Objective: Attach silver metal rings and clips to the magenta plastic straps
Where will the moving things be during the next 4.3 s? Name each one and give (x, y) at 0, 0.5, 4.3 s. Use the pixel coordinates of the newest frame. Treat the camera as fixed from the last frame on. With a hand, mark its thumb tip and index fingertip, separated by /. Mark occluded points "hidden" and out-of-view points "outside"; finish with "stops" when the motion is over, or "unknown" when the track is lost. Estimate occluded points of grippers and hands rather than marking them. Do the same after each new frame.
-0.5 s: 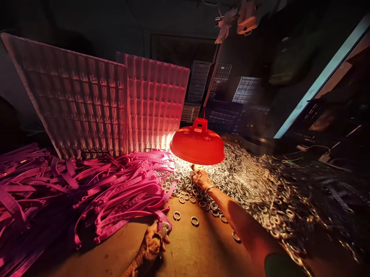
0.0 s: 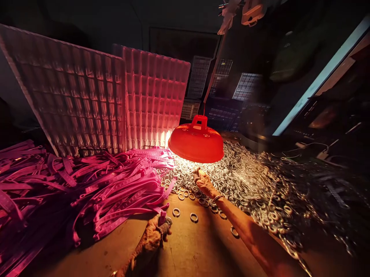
magenta plastic strap: (161, 226) (164, 249) (144, 248)
small metal pliers: (198, 175) (186, 209) (187, 227)
silver metal clip: hidden (181, 207) (179, 220)
silver metal ring: (168, 222) (175, 218) (177, 214)
left hand: (173, 219)/(168, 220) (182, 224)/(175, 223) (185, 226)/(179, 228)
right hand: (196, 177)/(193, 177) (184, 204)/(183, 205) (187, 231)/(186, 230)

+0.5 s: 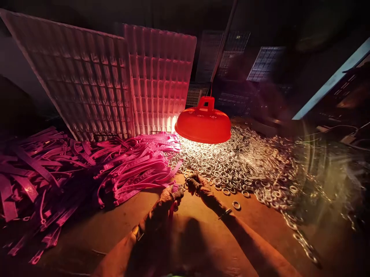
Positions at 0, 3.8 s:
magenta plastic strap: (171, 211) (155, 211)
small metal pliers: (191, 183) (192, 198)
silver metal clip: (186, 182) (185, 192)
right hand: (189, 179)/(188, 181) (191, 201)/(191, 200)

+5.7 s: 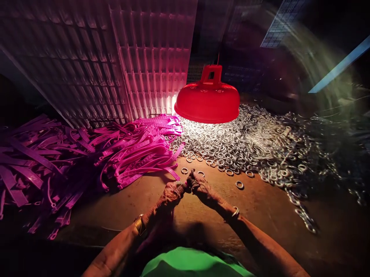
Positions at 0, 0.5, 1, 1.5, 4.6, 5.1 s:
magenta plastic strap: hidden (158, 232) (192, 240) hidden (171, 220) (171, 220)
small metal pliers: (191, 182) (192, 200) (199, 238) (194, 236) hidden (245, 201)
right hand: (187, 181)/(189, 186) (187, 214)/(185, 209) (194, 254)/(192, 238) (191, 257)/(188, 249) unknown

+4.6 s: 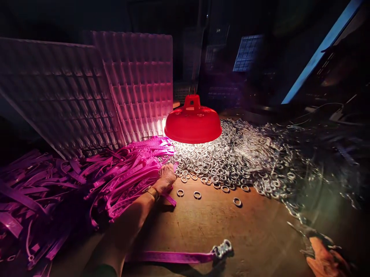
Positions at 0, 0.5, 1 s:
magenta plastic strap: (168, 182) (162, 187) (166, 194)
small metal pliers: hidden (247, 222) (228, 220)
left hand: (174, 175)/(174, 171) (174, 184)/(175, 180) (182, 185)/(175, 185)

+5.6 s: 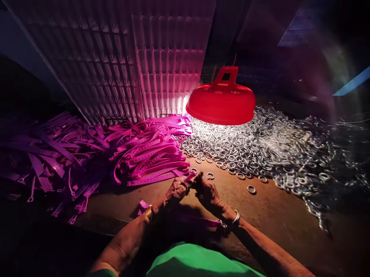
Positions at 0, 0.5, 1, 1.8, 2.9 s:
magenta plastic strap: (165, 196) (176, 190) (179, 191) (171, 205) (159, 229)
small metal pliers: (198, 182) (209, 169) (200, 175) (203, 182) (212, 228)
left hand: (195, 183)/(195, 186) (184, 173)/(189, 175) (187, 176)/(193, 182) (205, 188)/(201, 196) (209, 229)/(203, 248)
right hand: (198, 188)/(195, 184) (210, 163)/(210, 165) (200, 175)/(195, 169) (200, 182)/(202, 186) (206, 238)/(208, 235)

